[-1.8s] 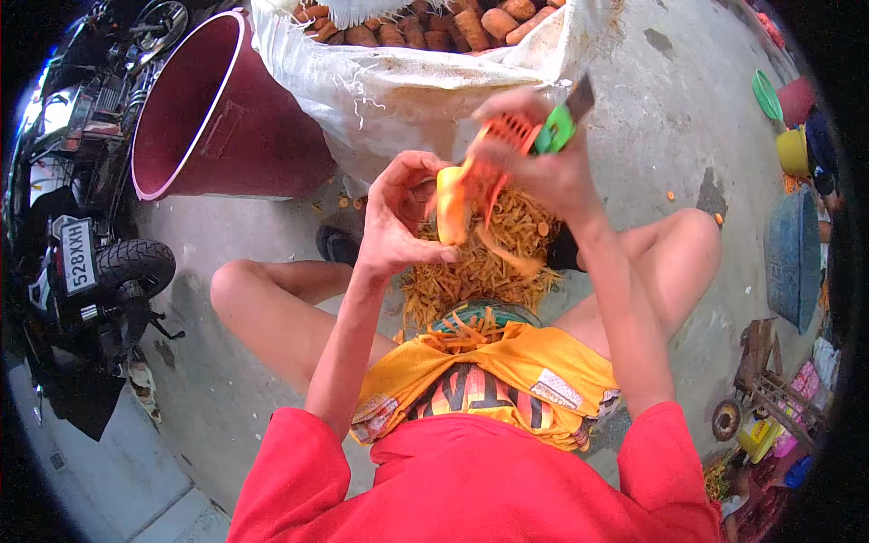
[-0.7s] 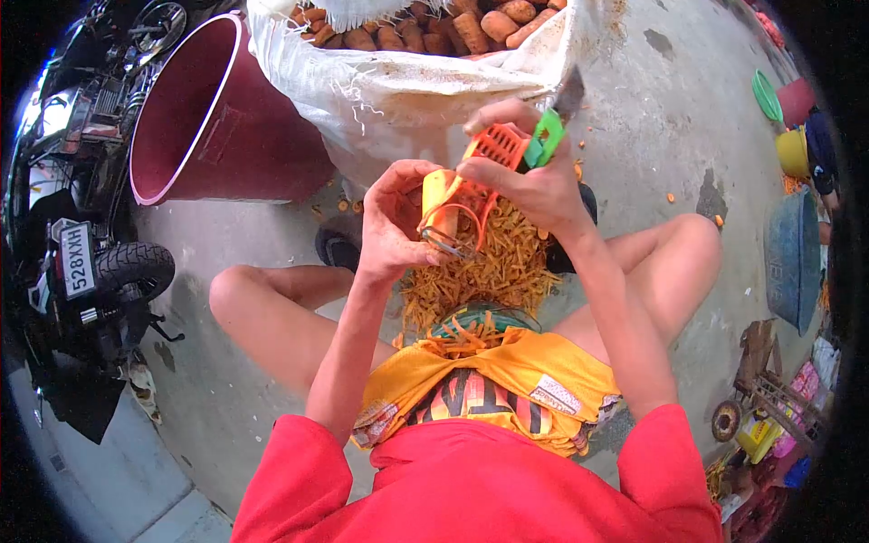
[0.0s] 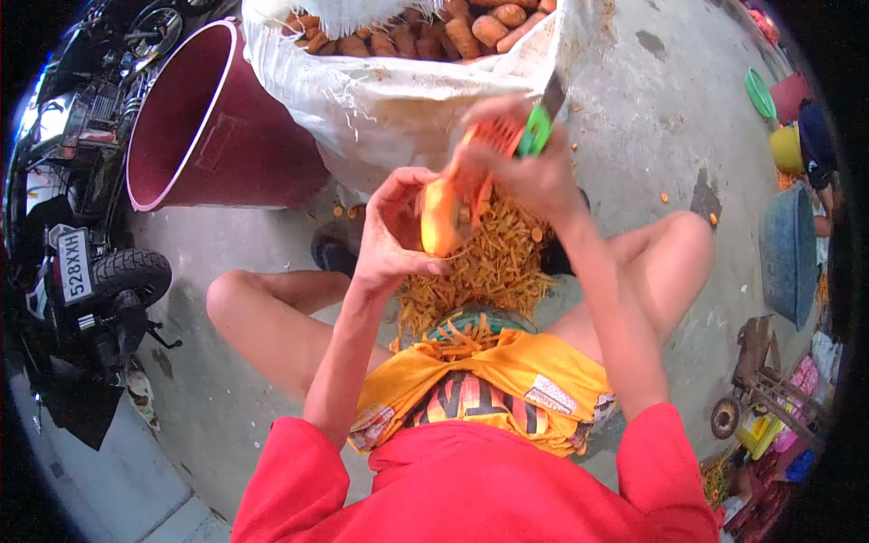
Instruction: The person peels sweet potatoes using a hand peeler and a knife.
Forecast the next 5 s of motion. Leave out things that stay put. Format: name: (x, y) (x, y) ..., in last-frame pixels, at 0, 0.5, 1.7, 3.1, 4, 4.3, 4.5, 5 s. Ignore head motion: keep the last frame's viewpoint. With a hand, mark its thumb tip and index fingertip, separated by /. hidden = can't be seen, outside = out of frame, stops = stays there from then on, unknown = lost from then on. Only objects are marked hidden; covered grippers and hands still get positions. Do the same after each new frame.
orange hand peeler: (483, 157) (480, 171) (464, 250) (489, 227) (515, 229) (514, 231) (518, 224) (534, 207)
green-handled knife: (542, 119) (550, 133) (453, 206) (480, 166) (502, 171) (491, 172) (495, 165) (512, 146)
slim tapered orange root vegetable: (439, 217) (436, 211) (422, 179) (413, 184) (421, 232) (165, 110) hidden hidden
short stubby orange root vegetable: hidden hidden hidden hidden hidden hidden (491, 22) (492, 4)
left hand: (447, 273)/(431, 172) (444, 266)/(429, 177) (436, 216)/(402, 161) (398, 194)/(406, 162) (427, 249)/(418, 245) (174, 129)/(203, 96) (363, 16)/(376, 12) (481, 30)/outside
right hand: (462, 144)/(474, 119) (475, 132)/(484, 112) (447, 215)/(449, 202) (477, 188)/(493, 189) (498, 197)/(518, 190) (499, 201)/(518, 192) (507, 194)/(528, 185) (527, 174)/(536, 162)

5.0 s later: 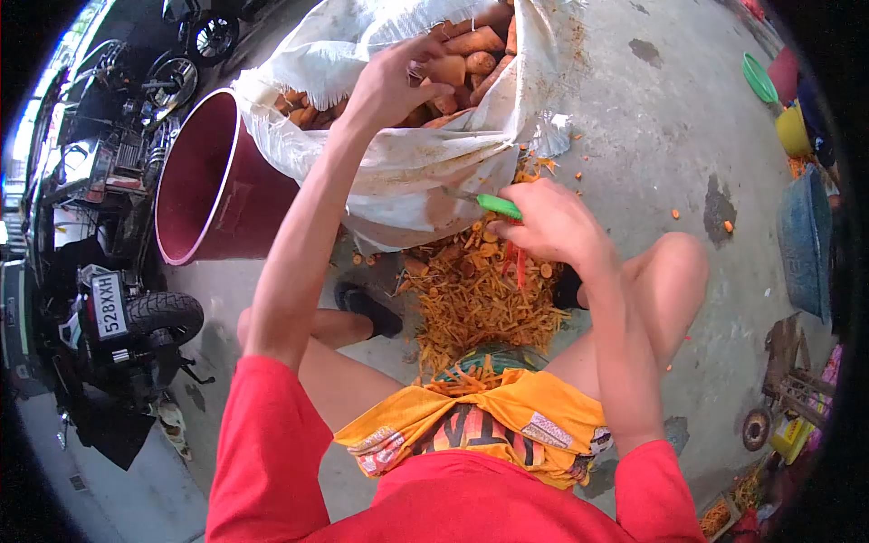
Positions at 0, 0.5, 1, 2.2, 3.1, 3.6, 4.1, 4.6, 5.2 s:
orange hand peeler: (513, 258) (455, 273) (518, 243) (456, 231) (463, 205) (467, 204) (449, 225) (449, 228) (464, 203)
green-handled knife: (487, 202) (444, 228) (504, 192) (509, 192) (516, 171) (512, 165) (500, 185) (502, 188) (521, 163)
short stubby orange root vegetable: (444, 71) (393, 217) (399, 269) (419, 288) (411, 284) (413, 291) (416, 283) (415, 284) (412, 297)
left hand: (446, 92)/(443, 58) (413, 236)/(389, 203) (413, 293)/(403, 242) (431, 322)/(421, 264) (424, 313)/(413, 259) (427, 327)/(414, 266) (431, 318)/(417, 260) (424, 316)/(415, 258) (423, 331)/(412, 270)
right hand: (503, 228)/(513, 213) (449, 243)/(444, 227) (503, 214)/(521, 211) (446, 205)/(452, 191) (450, 192)/(457, 179) (453, 198)/(457, 179) (435, 220)/(443, 202) (436, 217)/(444, 195) (448, 195)/(457, 173)

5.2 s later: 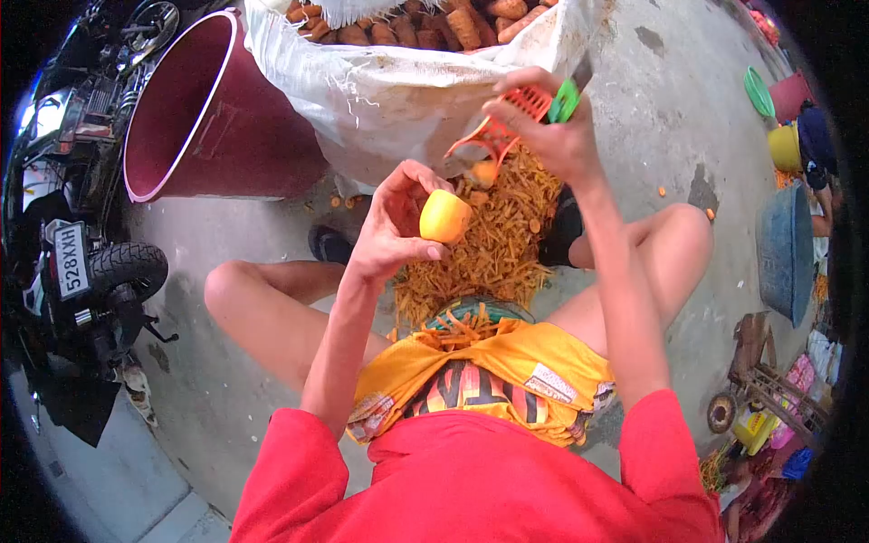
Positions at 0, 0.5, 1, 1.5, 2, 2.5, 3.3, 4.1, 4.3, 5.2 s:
orange hand peeler: (502, 125) (511, 133) (498, 127) (480, 170) (510, 117) (481, 169) (471, 223) (474, 226) (476, 224) (445, 227)
green-handled knife: (569, 94) (588, 102) (564, 88) (555, 120) (584, 85) (559, 118) (464, 169) (464, 177) (462, 162) (429, 186)
short stubby orange root vegetable: (444, 217) (445, 230) (441, 212) (443, 203) (450, 217) (442, 203) (417, 168) (424, 179) (424, 186) (406, 175)
left hand: (448, 261)/(435, 192) (446, 269)/(438, 197) (447, 249)/(432, 183) (447, 235)/(429, 171) (453, 261)/(444, 188) (450, 243)/(438, 182) (413, 188)/(409, 153) (434, 206)/(407, 154) (433, 212)/(402, 164) (378, 158)/(406, 166)
right hand: (486, 113)/(497, 94) (494, 120)/(509, 99) (485, 119)/(498, 91) (466, 140)/(481, 100) (489, 118)/(502, 91) (468, 139)/(484, 111) (454, 192)/(468, 174) (457, 190)/(470, 177) (461, 186)/(470, 174) (449, 202)/(441, 182)

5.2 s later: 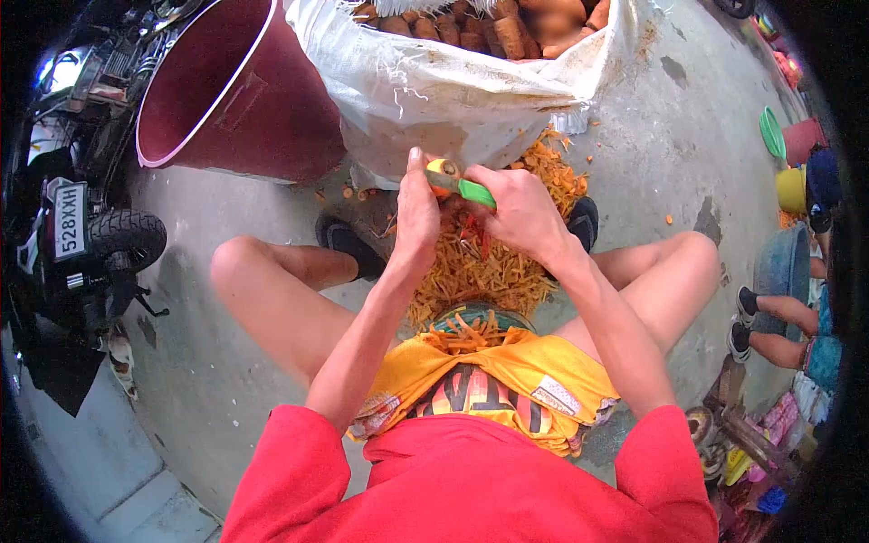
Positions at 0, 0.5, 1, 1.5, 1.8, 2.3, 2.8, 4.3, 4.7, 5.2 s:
orange hand peeler: (474, 231) (465, 225) (511, 210) (534, 214) (557, 226) (594, 219) (538, 206) (596, 209) (644, 153) (630, 155)
green-handled knife: (463, 187) (456, 184) (498, 153) (519, 143) (537, 157) (587, 153) (543, 150) (618, 146) (687, 122) (667, 124)
short stubby orange root vegetable: (441, 174) (430, 161) (385, 157) hidden hidden hidden hidden hidden hidden hidden
broken pale root vegetable piece: hidden hidden hidden hidden hidden outside (429, 117) (479, 195) stops
long split orange root vegetable: hidden hidden hidden hidden hidden (571, 41) (571, 41) (571, 41) (575, 40) (456, 22)
left hand: (417, 152)/(441, 165) (400, 144)/(425, 158) (353, 141)/(383, 152) (222, 47)/(249, 33) (527, 19)/(480, 30) outside (420, 124)/(427, 103) (507, 154)/(505, 138) (580, 48)/(546, 47) outside
right hand: (481, 206)/(476, 185) (472, 200)/(465, 177) (504, 181)/(514, 176) (529, 176)/(548, 170) (549, 189)/(569, 181) (589, 181)/(599, 167) (530, 176)/(544, 163) (591, 163)/(600, 175) (655, 119)/(659, 123) (633, 121)/(640, 123)

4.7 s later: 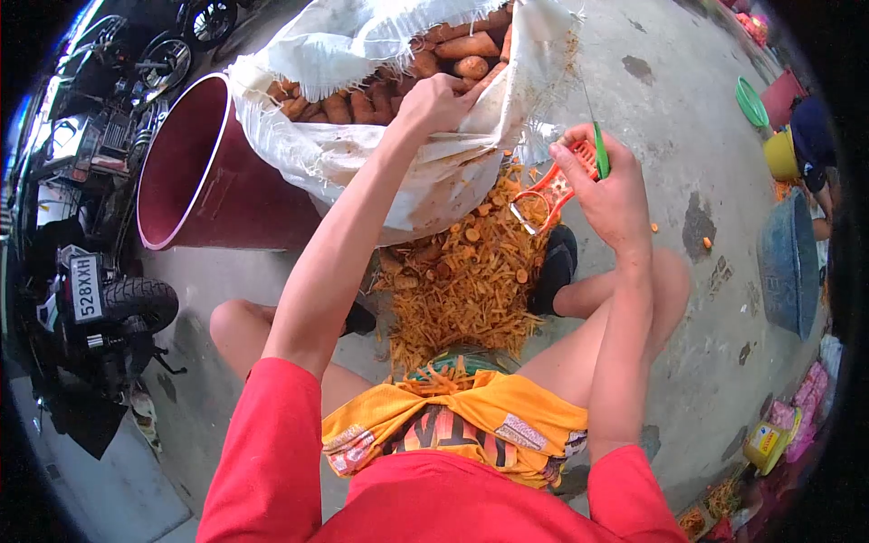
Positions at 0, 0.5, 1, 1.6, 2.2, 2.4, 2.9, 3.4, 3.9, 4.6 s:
orange hand peeler: (554, 187) (535, 195) (443, 271) (439, 237) (418, 252) (442, 218) (399, 287) (439, 216) (435, 232) (414, 249)
green-handled knife: (597, 138) (570, 150) (431, 227) (474, 197) (453, 219) (477, 189) (434, 266) (474, 187) (470, 195) (457, 211)
long split orange root vegetable: (486, 81) (341, 120) (386, 234) (374, 264) (401, 285) (400, 293) (402, 295) (401, 292) (400, 296) (396, 286)
left hand: (489, 90)/(464, 96) (316, 102)/(338, 83) (407, 240)/(393, 230) (356, 234)/(378, 224) (392, 250)/(408, 242) (389, 257)/(407, 253) (395, 255)/(409, 251) (395, 256)/(411, 252) (396, 256)/(408, 251) (384, 249)/(404, 249)
right hand: (558, 148)/(568, 149) (529, 160)/(543, 158) (424, 251)/(435, 235) (422, 224)/(436, 197) (405, 247)/(412, 225) (428, 217)/(438, 199) (392, 287)/(395, 262) (425, 210)/(438, 193) (430, 205)/(438, 192) (402, 238)/(408, 222)

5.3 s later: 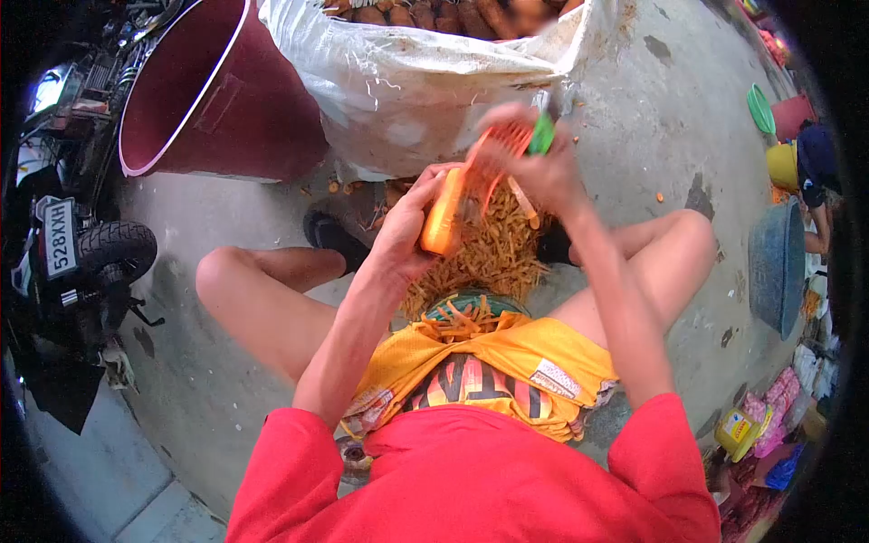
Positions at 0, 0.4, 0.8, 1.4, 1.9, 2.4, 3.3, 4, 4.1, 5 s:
orange hand peeler: (492, 159) (463, 199) (459, 191) (480, 161) (460, 201) (462, 178) (502, 131) (507, 130) (474, 188) (484, 213)
green-handled knife: (546, 125) (511, 173) (506, 167) (536, 131) (511, 182) (501, 155) (557, 104) (559, 106) (524, 159) (468, 171)
long split orange root vegetable: (445, 212) (439, 214) (441, 215) (444, 203) (437, 212) (442, 219) (436, 213) (446, 214) (441, 212) (426, 162)
left hand: (440, 168)/(460, 165) (433, 159)/(461, 166) (429, 167)/(451, 169) (430, 162)/(452, 162) (429, 161)/(451, 164) (434, 166)/(451, 167) (428, 167)/(455, 174) (438, 168)/(462, 178) (433, 166)/(459, 174) (446, 173)/(432, 156)
right hand: (480, 148)/(485, 134) (455, 183)/(459, 167) (452, 183)/(457, 164) (465, 152)/(479, 131) (455, 173)/(464, 152) (452, 173)/(458, 150) (493, 117)/(503, 102) (490, 119)/(500, 109) (472, 148)/(480, 135) (470, 190)/(475, 175)

